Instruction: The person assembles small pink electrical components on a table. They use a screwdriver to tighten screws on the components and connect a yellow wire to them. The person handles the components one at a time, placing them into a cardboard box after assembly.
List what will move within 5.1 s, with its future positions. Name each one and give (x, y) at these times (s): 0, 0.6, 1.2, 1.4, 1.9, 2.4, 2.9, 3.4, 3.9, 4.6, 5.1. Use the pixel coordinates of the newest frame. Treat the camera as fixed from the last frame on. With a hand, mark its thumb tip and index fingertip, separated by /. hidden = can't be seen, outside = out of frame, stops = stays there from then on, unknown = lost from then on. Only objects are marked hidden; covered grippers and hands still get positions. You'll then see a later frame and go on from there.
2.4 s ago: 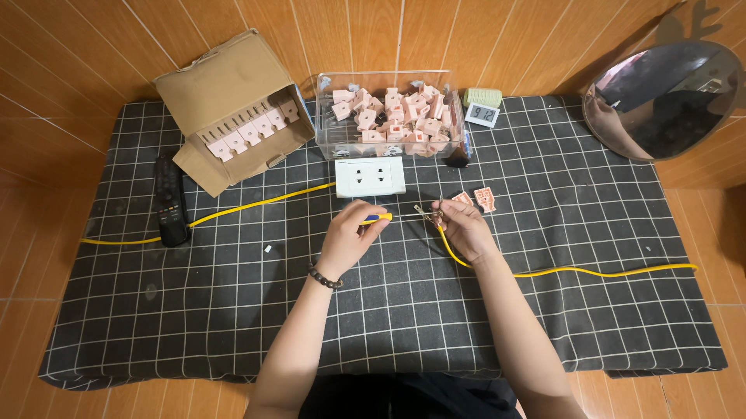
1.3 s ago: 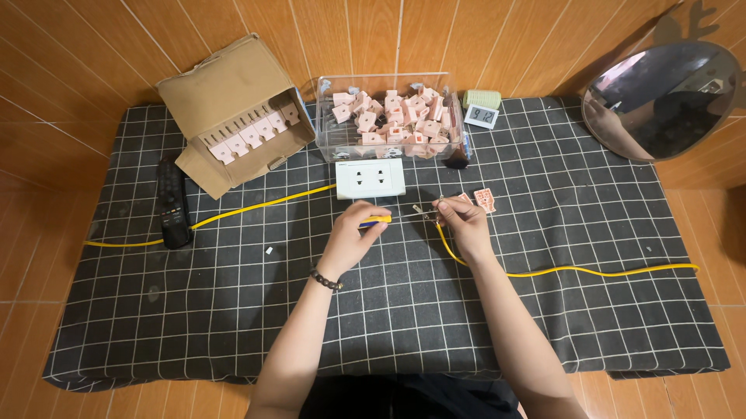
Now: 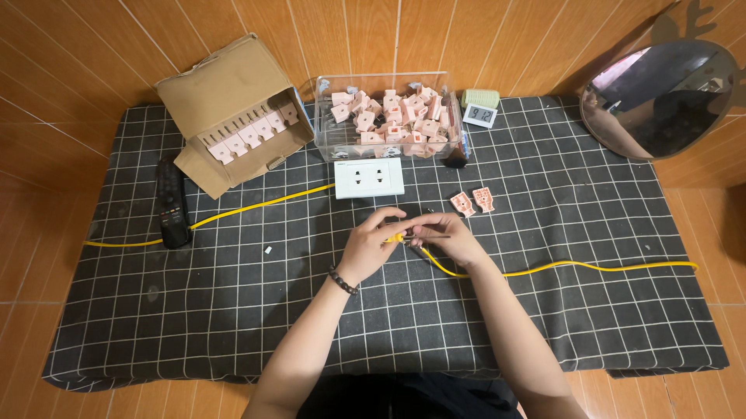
yellow and blue screwdriver: (402, 237) (380, 219) (374, 214) (378, 215) (394, 231) (397, 232) (388, 218) stops
metal plug prong: hidden (399, 242) (404, 243) (407, 241) (407, 240) (414, 225) (420, 210) (442, 204) stops
left hand: (401, 234)/(411, 223) (373, 222)/(381, 213) (370, 219)/(373, 209) (375, 219)/(378, 209) (397, 235)/(401, 226) (401, 235)/(405, 228) (397, 223)/(396, 206) (389, 225)/(392, 212) stops
right hand: (412, 231)/(407, 224) (410, 238)/(405, 220) (407, 250)/(409, 237) (409, 245)/(412, 243) (417, 253)/(417, 247) (405, 239)/(405, 237) (425, 219)/(422, 218) (442, 203)/(439, 200) stops

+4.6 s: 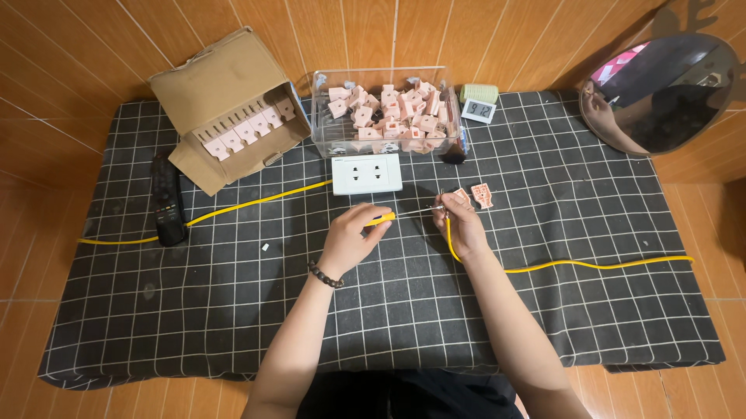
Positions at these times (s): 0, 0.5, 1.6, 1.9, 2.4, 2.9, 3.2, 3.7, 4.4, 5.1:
yellow and blue screwdriver: (392, 215) (391, 215) (390, 215) (389, 216) (389, 216) (388, 219) (400, 231) (393, 231) (363, 206) (372, 208)
metal plug prong: (441, 200) (440, 200) (439, 194) (437, 195) (437, 195) (418, 208) (404, 224) (402, 218) hidden hidden
left hand: (388, 222)/(391, 211) (387, 221)/(394, 210) (385, 215)/(389, 206) (385, 220)/(387, 206) (384, 213)/(386, 208) (391, 223)/(387, 213) (393, 232)/(403, 216) (387, 230)/(392, 220) (358, 212)/(360, 202) (368, 211)/(370, 203)
right hand: (444, 196)/(438, 196) (443, 197)/(439, 200) (438, 196)/(436, 200) (435, 197)/(434, 202) (435, 196)/(435, 201) (421, 211)/(419, 210) (407, 225)/(404, 227) (410, 216)/(404, 218) (464, 194)/(465, 188) (476, 192)/(484, 189)

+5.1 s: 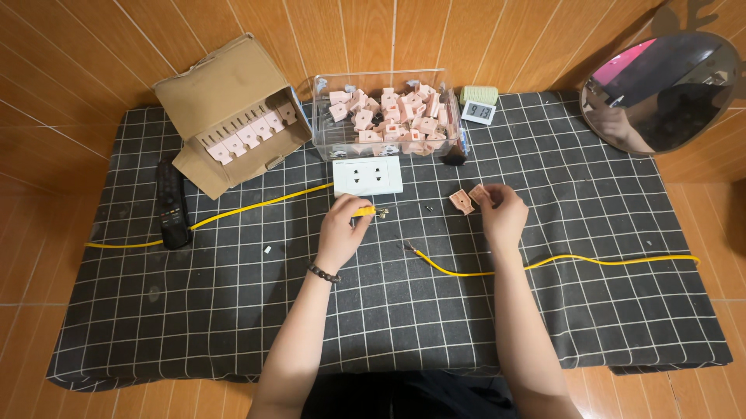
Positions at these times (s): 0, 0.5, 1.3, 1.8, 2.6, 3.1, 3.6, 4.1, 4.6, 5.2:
yellow and blue screwdriver: (373, 211) (388, 221) (397, 229) (398, 229) (396, 227) (384, 203) (389, 208) (394, 212) stops
pink plug shell half: (479, 194) (427, 214) (411, 231) (410, 236) (409, 237) (429, 211) (440, 201) stops
metal plug prong: hidden (407, 224) (403, 232) hidden hidden (422, 201) (435, 193) (438, 191) (436, 191) (431, 191)
left hand: (369, 214)/(371, 206) (393, 228)/(394, 219) (393, 234)/(398, 224) (393, 235)/(398, 223) (392, 233)/(396, 223) (383, 211)/(383, 199) (387, 218)/(387, 205) (390, 220)/(392, 206) (389, 219)/(388, 207) (388, 218)/(389, 211)
right hand: (477, 194)/(486, 191) (430, 216)/(418, 211) (407, 242)/(400, 226) (405, 240)/(400, 231) (403, 242)/(398, 231) (423, 211)/(423, 205) (434, 200)/(437, 192) stops

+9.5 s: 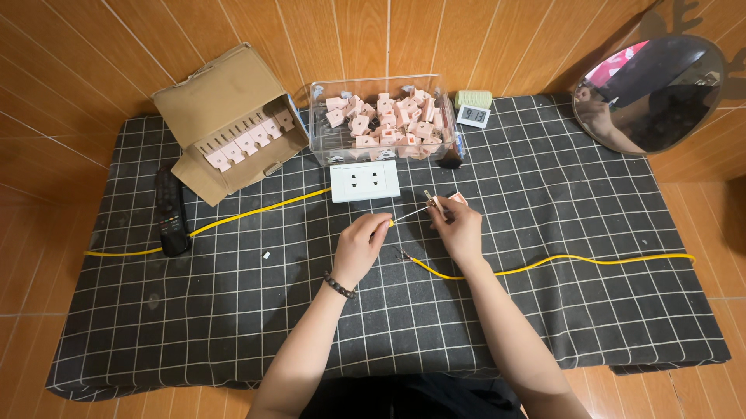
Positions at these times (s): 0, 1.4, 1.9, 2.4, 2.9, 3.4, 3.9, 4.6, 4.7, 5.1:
yellow and blue screwdriver: (392, 222) (374, 224) (382, 224) (392, 237) (393, 240) (383, 225) (384, 214) (388, 222) stops
pink plug shell half: (437, 206) (434, 210) (420, 224) (408, 234) (409, 237) (419, 219) (437, 206) stops
metal plug prong: hidden (380, 221) (394, 222) (400, 236) (401, 237) (413, 219) (432, 201) stops
metal plug prong: (428, 196) (434, 198) (416, 212) (401, 225) (402, 227) (417, 210) (439, 197) stops
left hand: (388, 222)/(390, 216) (366, 229)/(369, 218) (380, 227)/(387, 219) (385, 235)/(395, 230) (386, 236)/(396, 232) (384, 226)/(387, 207) (384, 223)/(382, 213) (388, 228)/(387, 221) stops
right hand: (430, 209)/(433, 199) (429, 206)/(426, 209) (421, 211)/(410, 219) (406, 240)/(399, 233) (403, 241)/(399, 235) (414, 224)/(413, 219) (430, 206)/(433, 202) stops

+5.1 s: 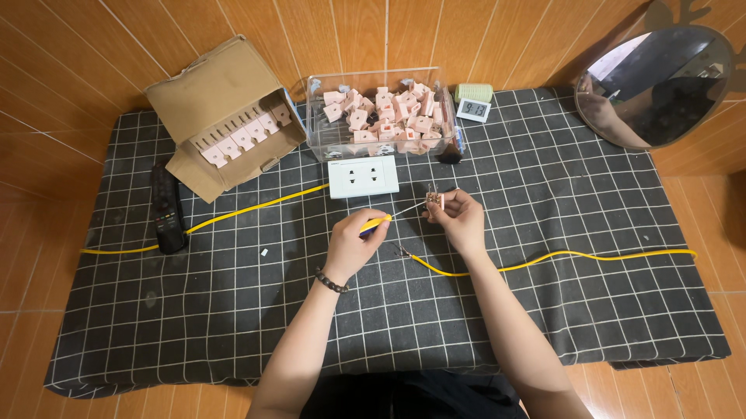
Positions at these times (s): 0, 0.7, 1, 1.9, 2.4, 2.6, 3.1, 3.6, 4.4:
yellow and blue screwdriver: (388, 218) (389, 220) (389, 221) (391, 220) (392, 219) (392, 217) (400, 239) stops
pink plug shell half: (435, 201) (435, 202) (435, 203) (433, 205) (434, 205) (438, 200) (446, 200) (446, 200) (416, 219)
pink plug shell half: (458, 195) (458, 195) (458, 195) (458, 195) (458, 195) (459, 196) (461, 198) (444, 208) (408, 229)
metal plug prong: (429, 194) (428, 193) (428, 194) (426, 195) (427, 194) (430, 192) (439, 189) (437, 192) (411, 203)
metal plug prong: (435, 191) (434, 191) (434, 191) (434, 193) (434, 192) (436, 189) (446, 187) (442, 189) (417, 201)
left hand: (388, 223)/(387, 217) (385, 221)/(386, 215) (382, 219)/(384, 209) (391, 223)/(393, 218) (390, 223)/(393, 221) (389, 220)/(392, 218) (402, 239)/(405, 239) (398, 241)/(402, 240) (421, 245)/(404, 215)
right hand: (426, 204)/(433, 198) (427, 207)/(433, 199) (427, 208)/(434, 200) (426, 210)/(432, 201) (427, 206)/(431, 201) (430, 203)/(434, 199) (443, 201)/(453, 196) (441, 205)/(449, 201) (412, 212)/(406, 217)

